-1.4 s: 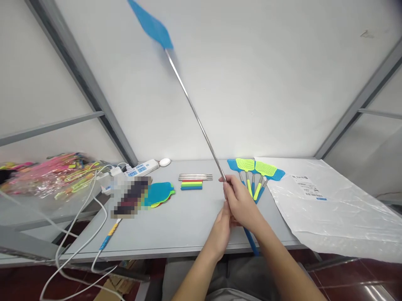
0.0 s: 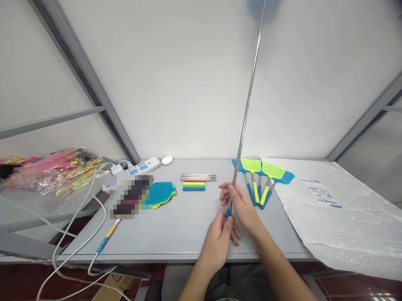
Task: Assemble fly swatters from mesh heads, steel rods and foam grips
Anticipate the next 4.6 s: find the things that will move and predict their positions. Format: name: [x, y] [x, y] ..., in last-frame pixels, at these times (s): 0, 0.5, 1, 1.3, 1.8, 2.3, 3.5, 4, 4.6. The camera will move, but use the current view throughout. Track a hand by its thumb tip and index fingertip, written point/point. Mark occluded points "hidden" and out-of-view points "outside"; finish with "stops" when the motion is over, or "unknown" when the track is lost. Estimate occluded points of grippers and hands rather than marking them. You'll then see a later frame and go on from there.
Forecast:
blue telescopic fly swatter: [249, 96] [245, 98] [238, 95] [235, 94] [241, 87] [223, 105] [220, 112] [217, 126] [224, 144]
left hand: [232, 216]/[237, 218] [228, 215]/[229, 204] [229, 215]/[232, 207] [226, 215]/[231, 220] [226, 216]/[230, 223] [223, 211]/[225, 224] [216, 207]/[220, 208] [214, 208]/[219, 209] [217, 210]/[221, 214]
right hand: [230, 186]/[221, 189] [224, 206]/[215, 202] [222, 205]/[216, 204] [228, 186]/[220, 194] [230, 167]/[222, 179] [218, 180]/[214, 185] [212, 168]/[211, 178] [211, 163]/[206, 165] [216, 185]/[213, 191]

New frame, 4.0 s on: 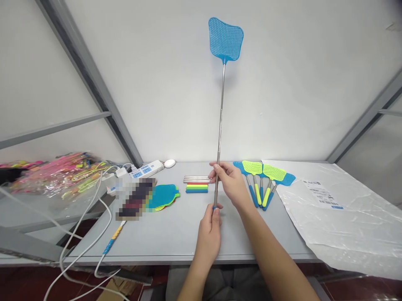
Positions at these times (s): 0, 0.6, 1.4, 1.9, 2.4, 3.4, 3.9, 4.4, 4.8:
blue telescopic fly swatter: [220, 130] [227, 147] [232, 152] [227, 172] [224, 196] [218, 184] [253, 175] [264, 174] [264, 174]
left hand: [218, 210]/[222, 211] [221, 212]/[225, 215] [220, 213]/[226, 215] [216, 210]/[221, 211] [210, 215]/[216, 214] [204, 199]/[206, 194] [254, 179]/[251, 191] [268, 177]/[262, 184] [268, 179]/[261, 182]
right hand: [215, 166]/[211, 168] [220, 186]/[217, 193] [223, 174]/[218, 177] [222, 183]/[214, 187] [223, 192]/[216, 197] [247, 174]/[241, 176] [249, 213]/[245, 205] [277, 211]/[271, 211] [276, 212]/[270, 211]

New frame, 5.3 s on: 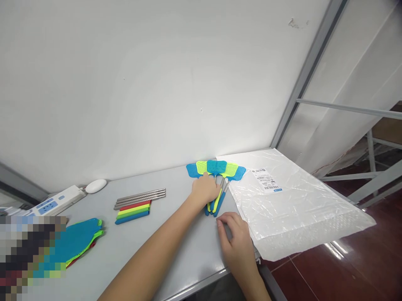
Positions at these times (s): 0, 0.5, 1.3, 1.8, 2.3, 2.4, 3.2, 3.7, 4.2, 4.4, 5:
steel telescopic rod: [141, 193] [141, 193] [141, 193] [140, 197] [147, 175] [160, 174] [184, 208] [183, 208] [181, 209] [180, 215] [156, 224]
blue foam grip: [132, 217] [132, 217] [142, 223] [139, 229] [160, 219] [156, 211] [157, 218] [156, 222] [157, 222] [164, 226] [152, 229]
left hand: [218, 183]/[213, 186] [207, 184]/[202, 189] [128, 227]/[129, 224] [132, 233]/[129, 232] [144, 223]/[150, 225] [148, 213]/[153, 217] [154, 221]/[159, 215] [152, 222]/[157, 216] [155, 224]/[157, 219] [162, 230]/[166, 222] [100, 212]/[150, 203]
right hand: [221, 224]/[217, 223] [221, 226]/[218, 226] [148, 195]/[152, 198] [147, 196]/[149, 195] [153, 177]/[161, 175] [164, 179]/[173, 178] [196, 205]/[191, 202] [196, 205]/[192, 202] [195, 206]/[191, 202] [192, 213]/[185, 209] [175, 222]/[175, 222]

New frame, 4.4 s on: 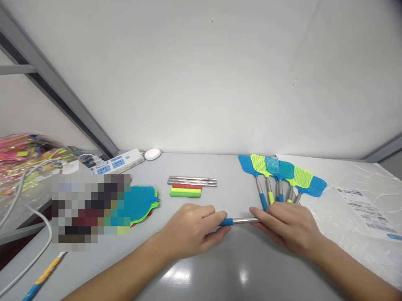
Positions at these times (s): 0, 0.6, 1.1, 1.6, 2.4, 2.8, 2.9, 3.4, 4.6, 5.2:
steel telescopic rod: [248, 220] [231, 229] [193, 229] [28, 252] [87, 234] [220, 231] [221, 222] [227, 228] [237, 229] [214, 233]
blue foam grip: [220, 222] [208, 226] [186, 226] outside [76, 278] [206, 249] [209, 240] [211, 249] [223, 242] [201, 248]
blue mesh swatter head: [136, 204] [136, 204] [136, 204] [136, 204] [161, 210] [264, 179] [266, 173] [266, 186] hidden [240, 196]
left hand: [225, 231]/[227, 220] [171, 190]/[221, 195] [161, 188]/[199, 200] [29, 292]/[65, 254] [80, 258]/[108, 255] [213, 247]/[217, 258] [215, 243]/[220, 252] [219, 250]/[222, 258] [229, 247]/[232, 251] [202, 256]/[213, 237]
right hand: [260, 222]/[253, 213] [243, 227]/[240, 225] [215, 221]/[212, 213] [133, 222]/[108, 204] [168, 218]/[157, 217] [281, 188]/[273, 211] [275, 186]/[271, 216] [273, 202]/[272, 236] unknown

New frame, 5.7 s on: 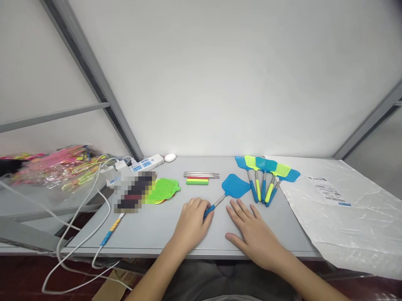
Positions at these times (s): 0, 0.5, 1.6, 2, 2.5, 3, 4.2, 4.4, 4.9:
steel telescopic rod: [219, 201] [210, 188] [228, 194] [202, 210] [226, 166] [233, 172] [240, 151] [236, 150] [254, 119]
blue foam grip: [208, 212] [203, 201] [214, 212] [191, 266] [195, 269] [207, 283] [221, 284] [217, 283] [222, 274]
blue mesh swatter head: [236, 186] [226, 161] [264, 154] [213, 162] [249, 87] [273, 59] [256, 41] [254, 50] hidden
left hand: [212, 211]/[212, 210] [204, 202]/[204, 205] [217, 213]/[214, 222] [205, 195]/[210, 208] [221, 185]/[224, 203] [225, 207]/[223, 225] [229, 213]/[232, 232] [227, 213]/[231, 230] [233, 221]/[236, 235]

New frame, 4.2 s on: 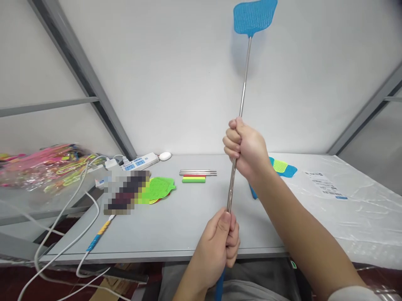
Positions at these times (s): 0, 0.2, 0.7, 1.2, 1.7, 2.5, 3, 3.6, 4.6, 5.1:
steel telescopic rod: [237, 142] [234, 142] [252, 106] [241, 84] [253, 104] [274, 207] [271, 217] [234, 216] [231, 216] [259, 218]
blue foam grip: [220, 286] [215, 285] [220, 274] [217, 238] [214, 213] [132, 214] [111, 220] [99, 219] [81, 206] [118, 218]
blue mesh swatter head: [254, 15] [252, 28] hidden hidden hidden outside outside outside outside hidden
left hand: [227, 208]/[230, 229] [225, 209]/[229, 227] [231, 216]/[235, 232] [221, 215]/[224, 229] [216, 215]/[221, 226] [159, 207]/[172, 203] [159, 213]/[176, 214] [117, 215]/[138, 217] [158, 208]/[168, 207] [157, 211]/[165, 210]
right hand: [234, 113]/[234, 130] [232, 117]/[231, 132] [238, 136]/[237, 152] [220, 176]/[217, 190] [225, 166]/[215, 166] [240, 204]/[227, 208] [250, 214]/[241, 213] [282, 212]/[273, 212] [331, 220]/[319, 219] [333, 211]/[337, 215]

